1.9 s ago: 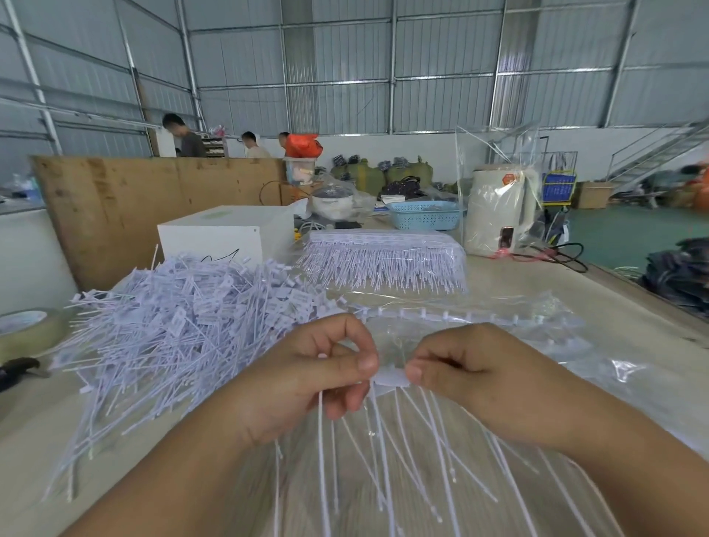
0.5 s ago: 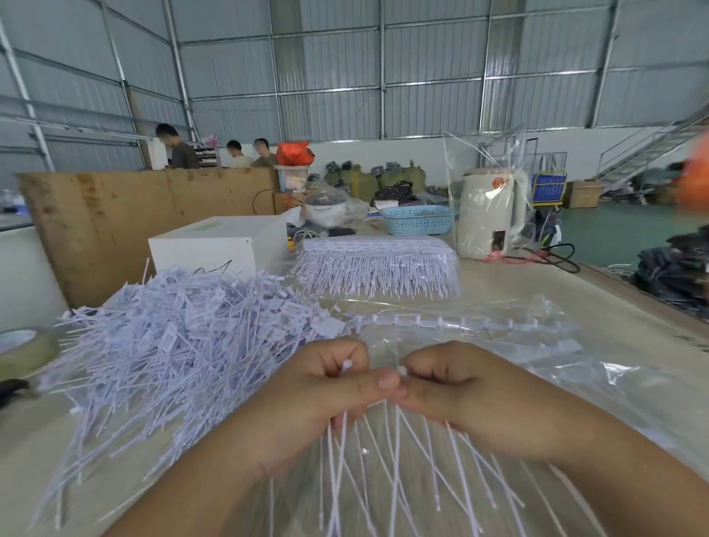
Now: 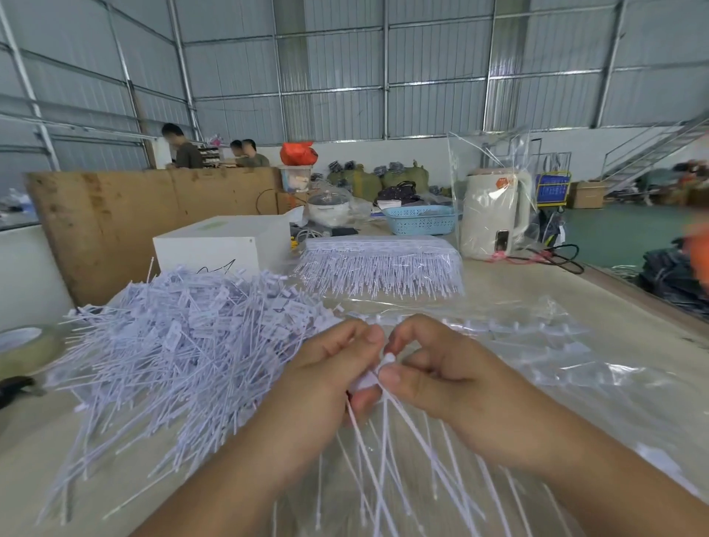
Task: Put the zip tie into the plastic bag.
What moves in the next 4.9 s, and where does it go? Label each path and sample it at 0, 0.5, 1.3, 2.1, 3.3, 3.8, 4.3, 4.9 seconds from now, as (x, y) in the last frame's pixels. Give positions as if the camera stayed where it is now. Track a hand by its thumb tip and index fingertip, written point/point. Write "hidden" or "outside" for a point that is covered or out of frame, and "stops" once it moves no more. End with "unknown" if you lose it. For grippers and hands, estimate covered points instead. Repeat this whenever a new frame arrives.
bunch of white zip ties: (377, 399) (374, 422) (383, 410) (373, 403) (365, 405) (356, 411) (349, 400) (356, 405)
left hand: (385, 329)/(367, 372) (398, 395)/(429, 393) (412, 406)/(382, 398) (411, 367)/(385, 379) (389, 391)/(419, 360) (396, 406)/(391, 402) (406, 385)/(366, 369) (389, 392)/(407, 356)
right hand: (380, 381)/(384, 368) (379, 406)/(379, 383) (397, 377)/(386, 358) (387, 367)/(448, 388) (383, 398)/(377, 322) (386, 394)/(433, 407) (405, 351)/(416, 358) (388, 371)/(381, 330)

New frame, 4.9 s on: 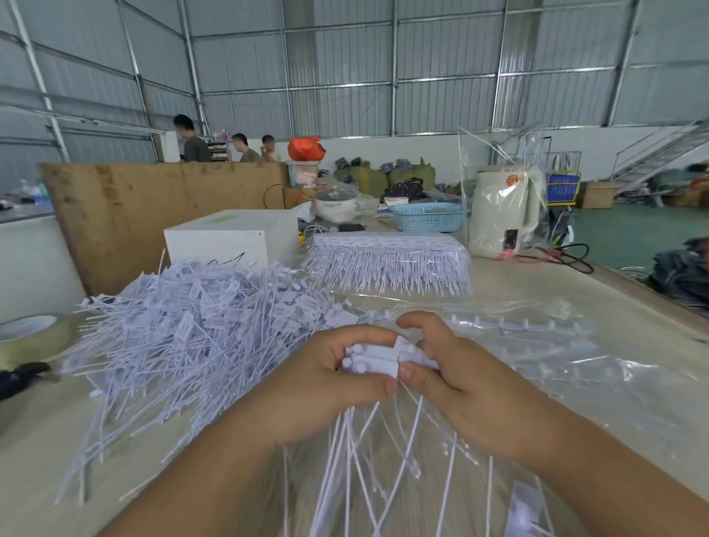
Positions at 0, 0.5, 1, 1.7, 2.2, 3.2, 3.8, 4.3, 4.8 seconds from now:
bunch of white zip ties: (366, 396) (372, 393) (374, 389) (380, 380) (369, 386) (370, 380) (370, 381) (368, 382) (379, 375)
left hand: (398, 385)/(417, 349) (400, 363)/(412, 347) (384, 352)/(378, 354) (394, 335)/(397, 316) (398, 344)/(386, 337) (396, 347)/(398, 326) (416, 353)/(390, 328) (384, 334)/(372, 323) (399, 328)/(391, 323)
right hand: (397, 364)/(391, 323) (392, 366)/(384, 318) (396, 375)/(418, 389) (405, 326)/(410, 346) (400, 357)/(433, 379) (394, 354)/(390, 284) (393, 361)/(393, 371) (391, 350)/(431, 375) (404, 324)/(399, 298)

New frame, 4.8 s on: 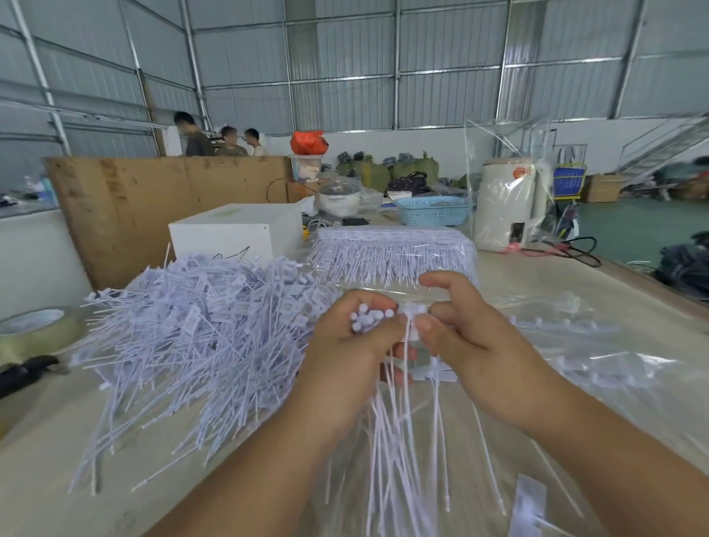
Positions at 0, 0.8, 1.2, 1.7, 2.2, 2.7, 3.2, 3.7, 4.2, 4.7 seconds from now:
bunch of white zip ties: (390, 368) (380, 376) (371, 380) (367, 371) (370, 374) (378, 346) (401, 359) (365, 333) (386, 298) (273, 282)
left hand: (410, 320)/(403, 315) (420, 347)/(399, 315) (406, 329)/(384, 320) (368, 305)/(355, 302) (375, 326)/(361, 310) (393, 291)/(374, 288) (418, 319)/(406, 301) (369, 286)/(349, 256) (430, 325)/(431, 326) (268, 299)/(251, 308)
right hand: (415, 316)/(410, 290) (410, 335)/(398, 290) (399, 353)/(431, 377) (374, 325)/(393, 347) (389, 337)/(411, 356) (405, 305)/(436, 338) (416, 303)/(414, 326) (353, 359)/(348, 367) (385, 366)/(360, 368) (379, 421)/(381, 396)

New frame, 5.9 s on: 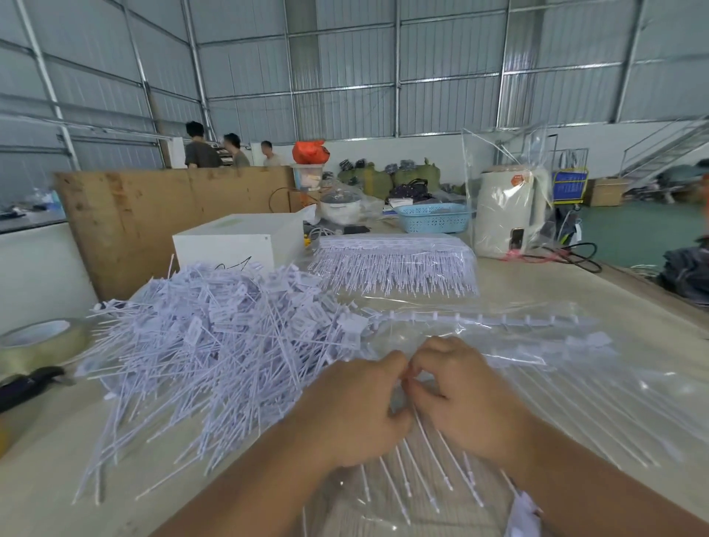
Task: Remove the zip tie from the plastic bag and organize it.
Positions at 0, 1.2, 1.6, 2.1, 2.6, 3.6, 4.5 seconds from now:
short strip of three white zip ties: (524, 516) (524, 516) (486, 473) (430, 419) (427, 412) (450, 440) (439, 377)
clear plastic bag: (504, 363) (514, 359) (503, 357) (505, 354) (514, 358) (511, 354) (514, 340)
left hand: (411, 402)/(408, 378) (389, 389)/(389, 386) (373, 391)/(383, 375) (409, 381)/(412, 398) (406, 403)/(426, 380) (425, 426)/(422, 426) (419, 369)/(421, 365)
right hand: (404, 377)/(403, 375) (416, 383)/(428, 400) (429, 447)/(423, 436) (415, 393)/(426, 407) (405, 388)/(411, 402) (455, 401)/(441, 414) (430, 390)/(444, 394)

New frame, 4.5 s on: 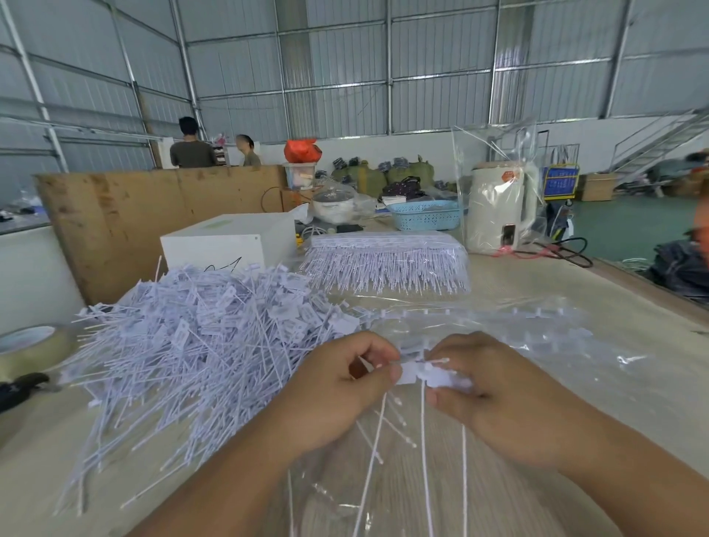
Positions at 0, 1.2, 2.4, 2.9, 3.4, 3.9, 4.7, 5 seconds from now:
short strip of three white zip ties: (423, 376) (412, 367) (404, 390) (367, 359) (399, 358) (347, 301) hidden hidden
clear plastic bag: (498, 338) (504, 344) (504, 344) (504, 344) (504, 344) (504, 344) (496, 354) (499, 357)
strip of white zip ties: hidden hidden hidden hidden hidden (484, 372) (447, 369) (433, 375)
left hand: (407, 368)/(409, 364) (408, 360)/(427, 358) (421, 359)/(398, 402) (359, 302)/(354, 353) (413, 373)/(425, 364) (348, 292)/(360, 302) (301, 294)/(278, 267) (327, 315)/(315, 306)
right hand: (418, 389)/(432, 393) (407, 382)/(435, 391) (403, 408)/(409, 428) (411, 337)/(430, 378) (408, 355)/(413, 377) (370, 417)/(382, 427) (381, 445)/(411, 452) (430, 396)/(403, 402)

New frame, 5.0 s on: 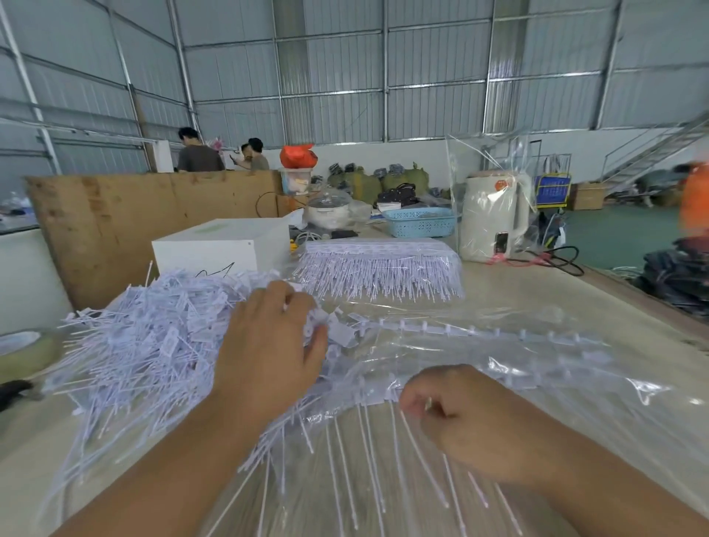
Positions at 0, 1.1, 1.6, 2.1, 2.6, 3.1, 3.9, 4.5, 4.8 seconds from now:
clear plastic bag: (493, 368) (508, 365) (523, 367) (516, 367) (521, 375) (533, 375) (547, 384) stops
strip of white zip ties: hidden (407, 318) (383, 338) (390, 331) (386, 344) (400, 338) (404, 373) (400, 341) (400, 338)
strip of white zip ties: (427, 385) (405, 340) (386, 368) (378, 364) (389, 376) (383, 367) (393, 440) stops
left hand: (320, 323)/(308, 314) (355, 313)/(372, 321) (361, 328)/(374, 331) (355, 318)/(371, 318) (375, 332)/(385, 341) (358, 323)/(382, 333) (388, 360)/(403, 369) (372, 323)/(397, 332) (324, 327)/(343, 320)
right hand: (424, 407)/(396, 413) (473, 338)/(444, 341) (419, 364)/(405, 352) (420, 366)/(402, 325) (400, 389)/(395, 367) (409, 365)/(406, 346) (404, 377)/(403, 376) (402, 350)/(424, 371) (406, 337)/(432, 368)

